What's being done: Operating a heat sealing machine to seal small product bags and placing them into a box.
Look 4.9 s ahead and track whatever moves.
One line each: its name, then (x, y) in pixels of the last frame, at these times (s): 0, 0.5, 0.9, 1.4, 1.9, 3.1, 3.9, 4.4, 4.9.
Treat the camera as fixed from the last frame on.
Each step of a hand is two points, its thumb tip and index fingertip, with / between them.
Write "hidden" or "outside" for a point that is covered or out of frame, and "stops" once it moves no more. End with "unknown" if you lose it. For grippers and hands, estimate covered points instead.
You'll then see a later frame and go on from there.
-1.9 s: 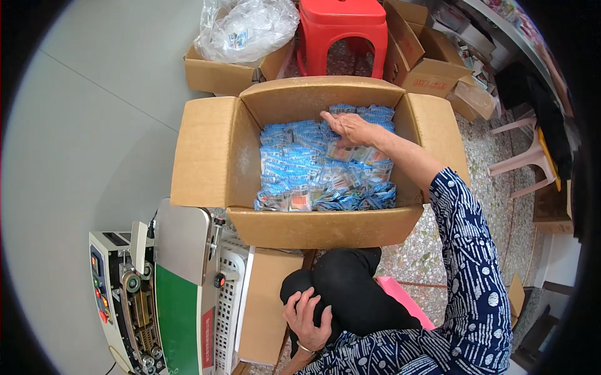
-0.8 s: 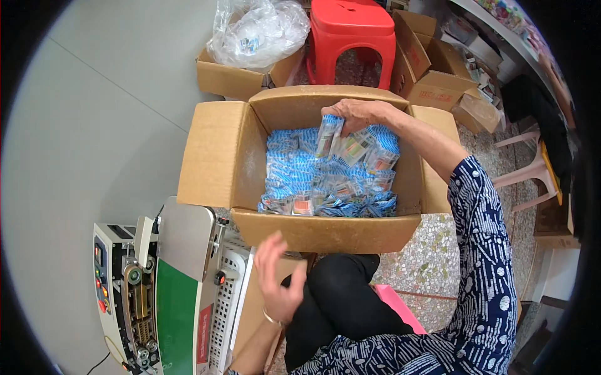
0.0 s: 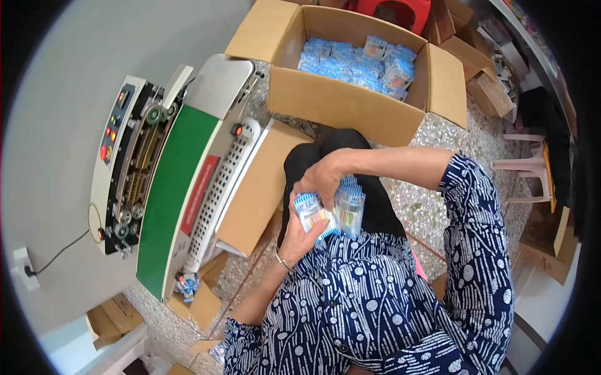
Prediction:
small bunch of blue-edged product bags: hidden hidden hidden hidden hidden (291, 202) (246, 181) (250, 186) (226, 180)
blue-edged clear product bag: hidden hidden hidden hidden (342, 214) (339, 174) (188, 97) (175, 104) (171, 129)
left hand: (326, 220)/(300, 191) (321, 223)/(296, 201) (315, 223)/(303, 216) (309, 229)/(306, 225) (314, 223)/(302, 216) (290, 212)/(282, 195) (233, 190)/(227, 177) (240, 198)/(235, 186) (215, 191)/(209, 178)
right hand: (337, 211)/(305, 203) (367, 199)/(376, 183) (360, 220)/(374, 199) (340, 234)/(345, 209) (345, 210)/(341, 205) (342, 163)/(332, 158) (201, 101)/(202, 100) (188, 107)/(190, 106) (178, 131)/(182, 128)

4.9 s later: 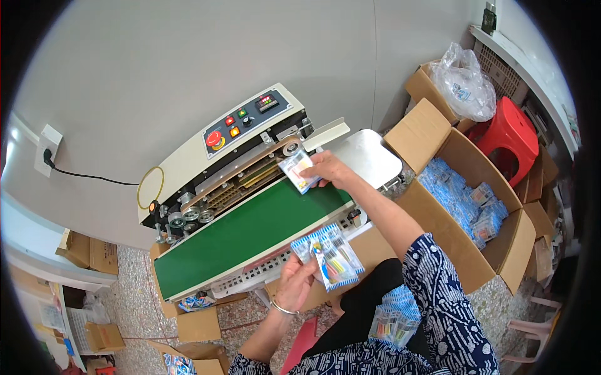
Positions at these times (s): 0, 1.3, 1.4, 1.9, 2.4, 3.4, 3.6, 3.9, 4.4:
small bunch of blue-edged product bags: (329, 256) (310, 230) (317, 241) (320, 243) (306, 199) hidden hidden hidden hidden
blue-edged clear product bag: (300, 171) (183, 241) (183, 241) (183, 241) hidden hidden hidden hidden hidden
blue-edged clear product bag: hidden (329, 155) (323, 154) (287, 180) (172, 252) (172, 252) (172, 252) (172, 252) hidden
blue-edged clear product bag: hidden hidden hidden hidden (325, 201) (300, 173) (281, 184) stops
blue-edged clear product bag: hidden hidden hidden hidden hidden (313, 233) (313, 227) (310, 199) (316, 152)
left hand: (313, 260)/(312, 243) (299, 230)/(300, 216) (305, 241)/(306, 225) (309, 243)/(309, 227) (303, 204)/(302, 190) (311, 236)/(310, 224) (311, 230)/(311, 218) (308, 203)/(309, 196) (325, 241)/(325, 231)
right hand: (300, 174)/(303, 173) (331, 164)/(332, 166) (325, 164)/(327, 166) (292, 187)/(298, 191) (329, 210)/(328, 217) (304, 177)/(308, 180) (306, 175)/(320, 175) (324, 206)/(327, 211) (328, 158)/(327, 161)

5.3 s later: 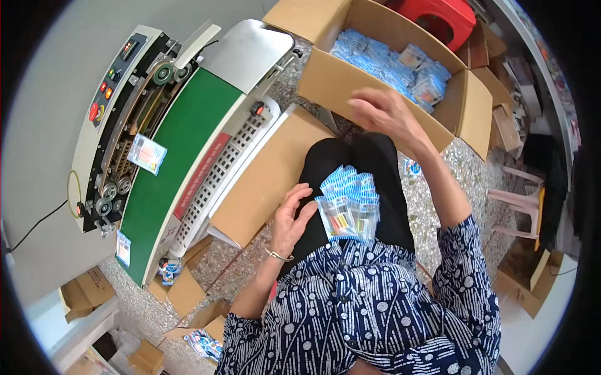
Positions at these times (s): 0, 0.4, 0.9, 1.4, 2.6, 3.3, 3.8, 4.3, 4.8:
blue-edged clear product bag: (337, 217) (337, 217) (316, 190) (297, 150) (198, 66) (156, 131) stops
left hand: (313, 205)/(309, 192) (327, 220)/(319, 214) (306, 201)/(305, 196) (293, 148)/(283, 137) (289, 171)/(278, 157) (294, 181)/(283, 167) (349, 222)/(334, 184) (350, 236)/(357, 225) (345, 154)/(324, 114)
right hand: (353, 102)/(350, 101) (392, 170)/(385, 167) (348, 208)/(346, 176) (302, 166)/(300, 166) (202, 75)/(209, 73) (190, 92)/(213, 90) (399, 165)/(398, 173) (391, 218)/(392, 201) (354, 177)/(345, 159)

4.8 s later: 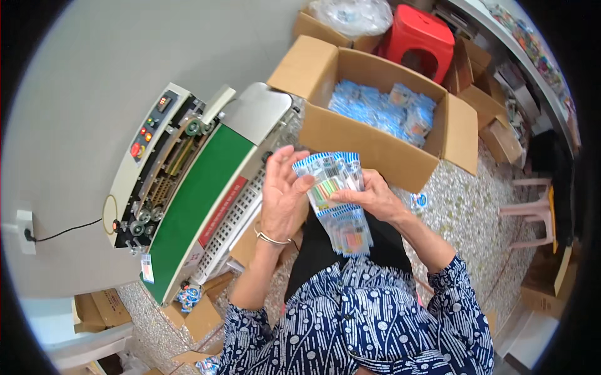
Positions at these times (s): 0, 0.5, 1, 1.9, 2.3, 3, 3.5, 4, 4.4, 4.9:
fan of blue-edged product bags: (330, 176) (271, 171) (238, 180) (232, 180) (223, 162) (229, 186) (235, 184) (218, 163) (209, 166) (229, 176)
blue-edged clear product bag: hidden (279, 140) (242, 120) (196, 159) (196, 159) (196, 159) (196, 159) hidden hidden hidden
blue-edged clear product bag: hidden hidden hidden hidden (226, 146) (220, 119) (200, 158) stops
blue-edged clear product bag: hidden hidden hidden hidden hidden hidden hidden (218, 148) (219, 126) (206, 138)
left hand: (319, 180)/(304, 153) (269, 172)/(270, 161) (237, 182)/(233, 173) (231, 183)/(228, 174) (224, 164)/(221, 156) (228, 185)/(225, 178) (234, 184)/(231, 176) (220, 160)/(217, 153) (211, 163)/(207, 158) (229, 174)/(225, 168)
right hand: (335, 200)/(328, 187) (286, 156)/(280, 155) (244, 124)/(244, 126) (209, 135)/(224, 138) (229, 143)/(231, 156) (220, 121)/(222, 122) (212, 143)/(223, 142) (233, 149)/(239, 156) (236, 126)/(240, 133) (214, 135)/(220, 140)

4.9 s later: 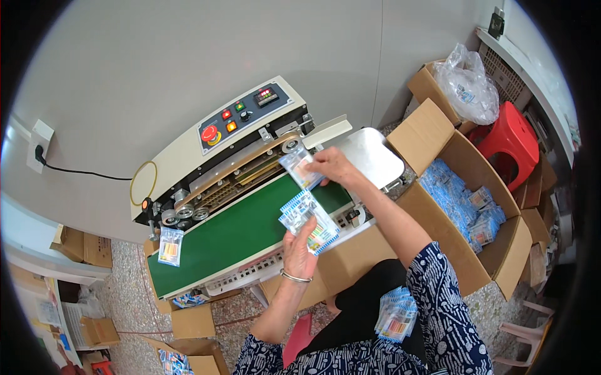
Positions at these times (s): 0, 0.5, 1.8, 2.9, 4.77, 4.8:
bunch of blue-edged product bags: (396, 315) (396, 315) (396, 315) (396, 315) (331, 235) (330, 236)
fan of blue-edged product bags: (309, 221) (309, 197) hidden hidden hidden hidden
blue-edged clear product bag: (302, 168) (250, 199) (250, 199) hidden hidden hidden
blue-edged clear product bag: hidden (323, 191) (257, 194) (257, 194) hidden hidden
blue-edged clear product bag: hidden hidden (310, 199) (150, 274) stops
left hand: (311, 220)/(307, 209) (310, 198)/(311, 187) (300, 189)/(310, 181) (364, 295)/(365, 279) (342, 235)/(338, 216) (339, 237)/(335, 219)
right hand: (307, 165)/(310, 171) (330, 193)/(327, 201) (324, 197)/(325, 203) (357, 186)/(372, 183) (374, 175)/(368, 171) (369, 171)/(364, 168)

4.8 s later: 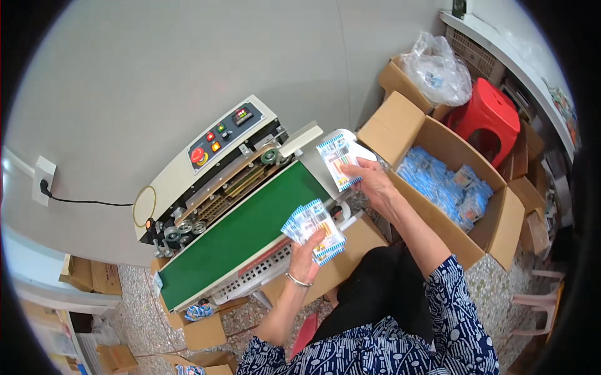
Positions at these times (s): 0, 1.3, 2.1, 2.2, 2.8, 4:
bunch of blue-edged product bags: (315, 231) (296, 207) (290, 218) (291, 218) (295, 207) (294, 193)
blue-edged clear product bag: (340, 162) (185, 250) (185, 250) (185, 250) (185, 250) hidden
blue-edged clear product bag: hidden hidden (303, 157) (303, 158) (261, 186) (261, 186)
left hand: (323, 230)/(319, 215) (302, 207)/(299, 195) (298, 215)/(293, 205) (298, 216)/(294, 206) (297, 204)/(295, 195) (304, 190)/(300, 178)
right hand: (343, 168)/(339, 166) (311, 194)/(316, 197) (308, 154)/(313, 156) (307, 155)/(311, 156) (301, 168)/(305, 173) (317, 176)/(315, 176)

